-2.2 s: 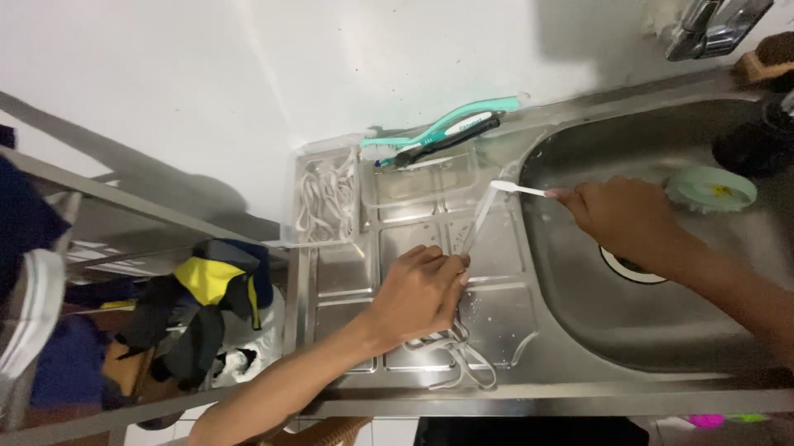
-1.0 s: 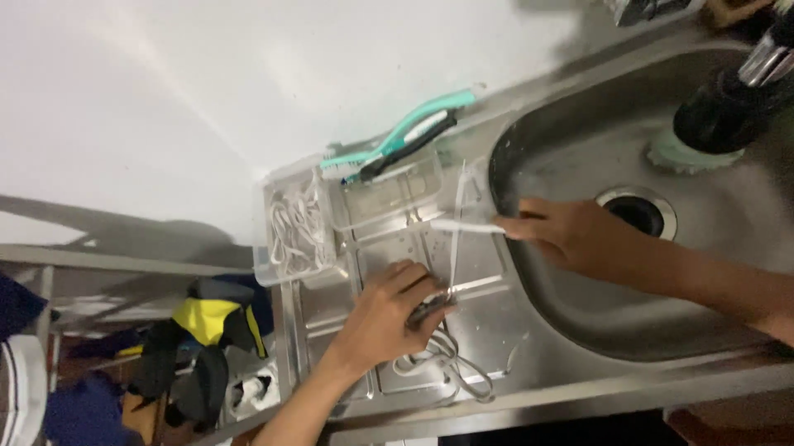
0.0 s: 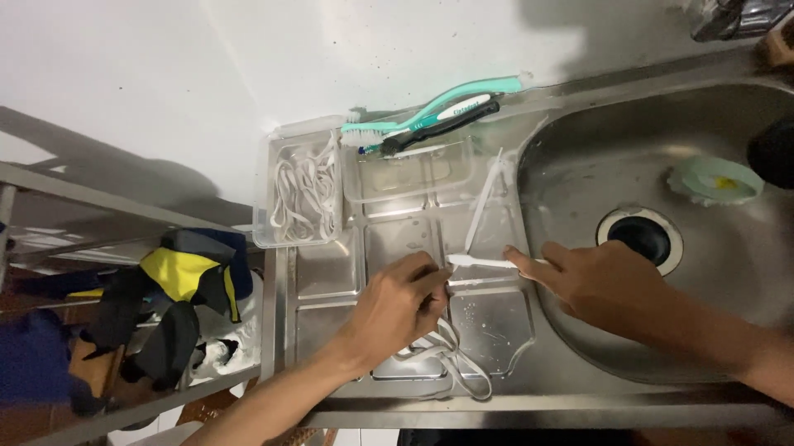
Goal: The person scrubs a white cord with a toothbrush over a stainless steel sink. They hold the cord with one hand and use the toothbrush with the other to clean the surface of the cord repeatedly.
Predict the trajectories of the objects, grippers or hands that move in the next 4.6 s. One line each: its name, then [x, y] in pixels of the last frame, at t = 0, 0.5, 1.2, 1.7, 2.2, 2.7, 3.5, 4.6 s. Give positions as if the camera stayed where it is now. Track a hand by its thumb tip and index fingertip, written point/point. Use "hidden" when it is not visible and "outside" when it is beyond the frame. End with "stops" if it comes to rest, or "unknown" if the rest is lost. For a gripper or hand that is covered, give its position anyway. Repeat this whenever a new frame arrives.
white toothbrush: [493, 263] [492, 263] [490, 260] [508, 221] [512, 224] [494, 250] [492, 261] [507, 228]
flat white cord: [447, 316] [440, 323] [438, 325] [439, 324] [440, 333] stops
left hand: [436, 286]/[452, 280] [444, 286]/[451, 276] [440, 284]/[441, 281] [435, 284]/[435, 287] [448, 289]/[443, 282] [430, 286]/[436, 293] [452, 297]/[457, 290] [415, 296]/[435, 299]
right hand: [569, 279]/[510, 254] [547, 278]/[517, 252] [531, 271]/[520, 256] [573, 234]/[551, 215] [536, 233]/[579, 242] [522, 267]/[542, 253] [519, 268]/[509, 248] [575, 246]/[530, 214]

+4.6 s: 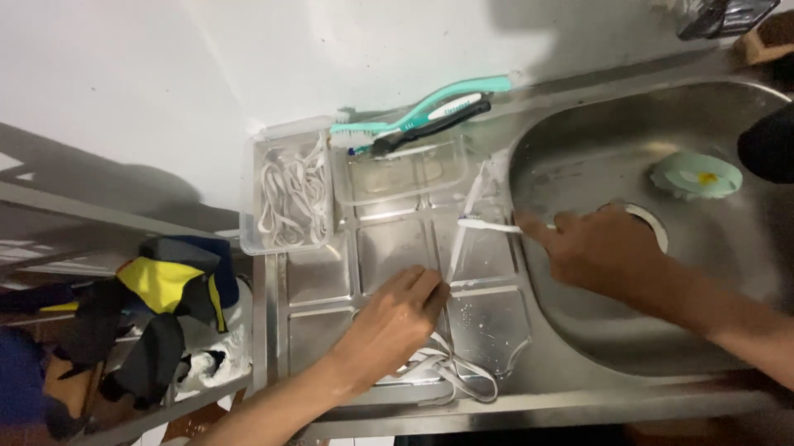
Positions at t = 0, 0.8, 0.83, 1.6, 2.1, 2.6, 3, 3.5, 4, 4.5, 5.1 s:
white toothbrush: [500, 228] [489, 275] [489, 277] [492, 275] [502, 223] [494, 250] [492, 253] [502, 218] [504, 218] [503, 214] [490, 265]
flat white cord: [438, 334] [437, 334] [438, 334] [445, 320] [446, 324] [446, 322] [444, 324] stops
left hand: [410, 299]/[431, 301] [426, 302]/[445, 296] [425, 302]/[443, 298] [433, 285]/[437, 298] [443, 292]/[439, 303] [446, 294]/[444, 300] [446, 296]/[444, 303] [444, 300]/[436, 306] [448, 302]/[436, 318] [447, 295]/[441, 304] [451, 292]/[445, 298]
right hand: [567, 244]/[522, 213] [509, 283]/[513, 259] [508, 283]/[511, 260] [504, 282]/[526, 273] [540, 233]/[549, 228] [538, 261]/[536, 258] [538, 263]/[530, 258] [532, 226]/[539, 206] [532, 231]/[551, 215] [541, 223]/[539, 198] [522, 277]/[525, 250]

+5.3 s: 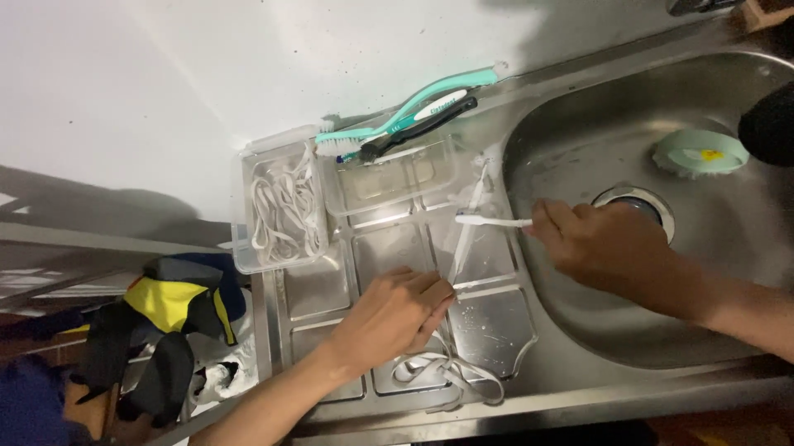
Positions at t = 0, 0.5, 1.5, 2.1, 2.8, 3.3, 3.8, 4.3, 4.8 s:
white toothbrush: [499, 222] [480, 269] [487, 280] [488, 251] [486, 266] [489, 276] [488, 249] [497, 261] [500, 225]
flat white cord: [443, 336] [437, 330] [441, 326] [441, 330] [439, 330] [440, 329] [440, 334] [465, 284] [460, 323]
left hand: [448, 297]/[439, 307] [446, 293]/[442, 299] [448, 288]/[441, 291] [450, 296]/[439, 295] [449, 291]/[444, 296] [451, 292]/[447, 294] [427, 304]/[440, 294] [433, 303]/[452, 324] [468, 338]/[464, 308]
right hand: [532, 228]/[546, 207] [525, 265]/[512, 248] [537, 293]/[513, 263] [531, 270]/[535, 269] [514, 284]/[514, 256] [516, 291]/[517, 257] [518, 262]/[528, 243] [524, 267]/[534, 246] [525, 231]/[563, 232]

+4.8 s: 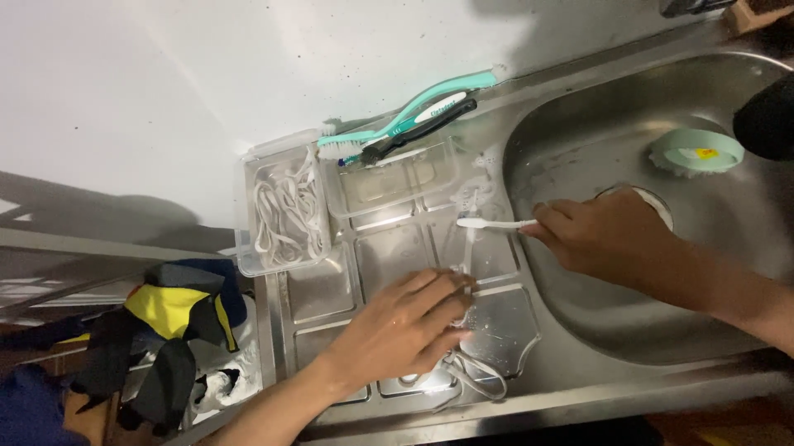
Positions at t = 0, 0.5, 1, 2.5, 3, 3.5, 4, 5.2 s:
white toothbrush: [501, 224] [496, 250] [508, 212] [500, 246] [522, 186] [525, 197] [512, 242] [506, 218]
flat white cord: [464, 320] [457, 339] [470, 303] [472, 325] [465, 334] [466, 333] [464, 333] [451, 333]
left hand: [473, 334]/[467, 305] [477, 318]/[476, 271] [482, 323]/[472, 285] [475, 305]/[480, 289] [481, 319]/[478, 296] [476, 317]/[477, 293] [472, 320]/[476, 296] [467, 295]/[473, 280]
right hand: [526, 229]/[563, 229] [528, 253]/[548, 249] [544, 219]/[545, 204] [534, 248]/[539, 239] [551, 190]/[573, 180] [551, 203]/[583, 199] [532, 239]/[561, 237] [537, 221]/[552, 218]

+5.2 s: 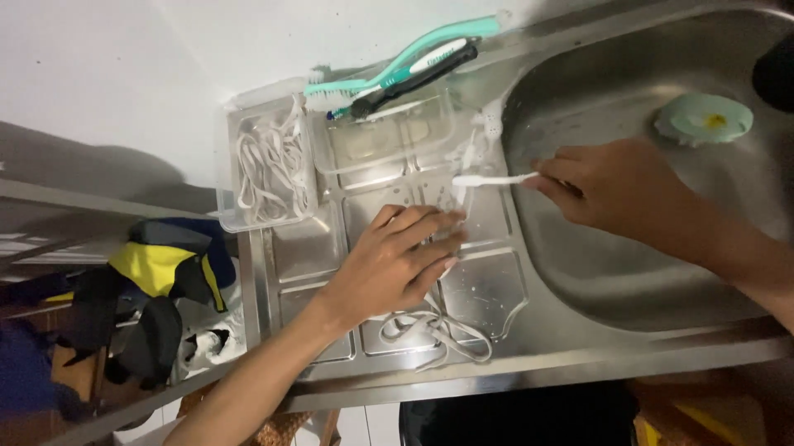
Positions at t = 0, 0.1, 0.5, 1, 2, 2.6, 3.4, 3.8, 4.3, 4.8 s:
white toothbrush: [501, 181] [511, 163] [491, 206] [509, 162] [483, 224] [491, 213] [487, 217] [522, 137] [496, 184] [476, 221]
flat white cord: [437, 295] [431, 298] [430, 291] [433, 298] [438, 311] [435, 315] [435, 306] [439, 318] [433, 287] [427, 278]
left hand: [455, 256]/[463, 242] [454, 258]/[462, 242] [447, 249]/[446, 238] [456, 269]/[440, 246] [462, 293]/[431, 270] [460, 292]/[442, 237] [455, 274]/[438, 234] [468, 295]/[443, 232] [436, 252]/[429, 231] [418, 249]/[424, 241]
right hand: [533, 185]/[549, 182] [542, 169]/[558, 162] [520, 214]/[539, 209] [549, 168]/[553, 163] [503, 223]/[506, 206] [521, 212]/[519, 201] [514, 222]/[517, 206] [556, 147]/[561, 137] [537, 196]/[538, 197] [518, 231]/[493, 202]

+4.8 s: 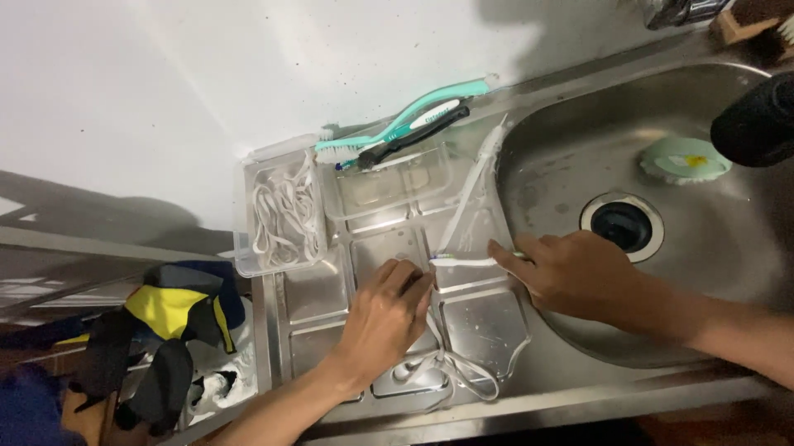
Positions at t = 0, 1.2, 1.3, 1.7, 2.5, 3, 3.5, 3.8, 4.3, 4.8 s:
white toothbrush: [476, 263] [491, 218] [476, 263] [478, 259] [480, 247] [478, 276] [484, 276] [485, 247] [492, 236] [487, 238]
left hand: [422, 291]/[428, 283] [389, 291]/[415, 289] [386, 295]/[415, 284] [398, 285]/[418, 284] [398, 288]/[424, 282] [411, 296]/[429, 295] [415, 292]/[435, 289] [410, 297]/[436, 293] [405, 298]/[431, 297] [408, 303]/[437, 297]
right hand: [517, 271]/[492, 245] [547, 223]/[537, 218] [512, 276]/[500, 252] [516, 263]/[506, 256] [524, 262]/[497, 229] [483, 287]/[532, 287] [493, 293]/[525, 280] [506, 264]/[532, 254] [513, 256]/[542, 247] [507, 260]/[545, 245]

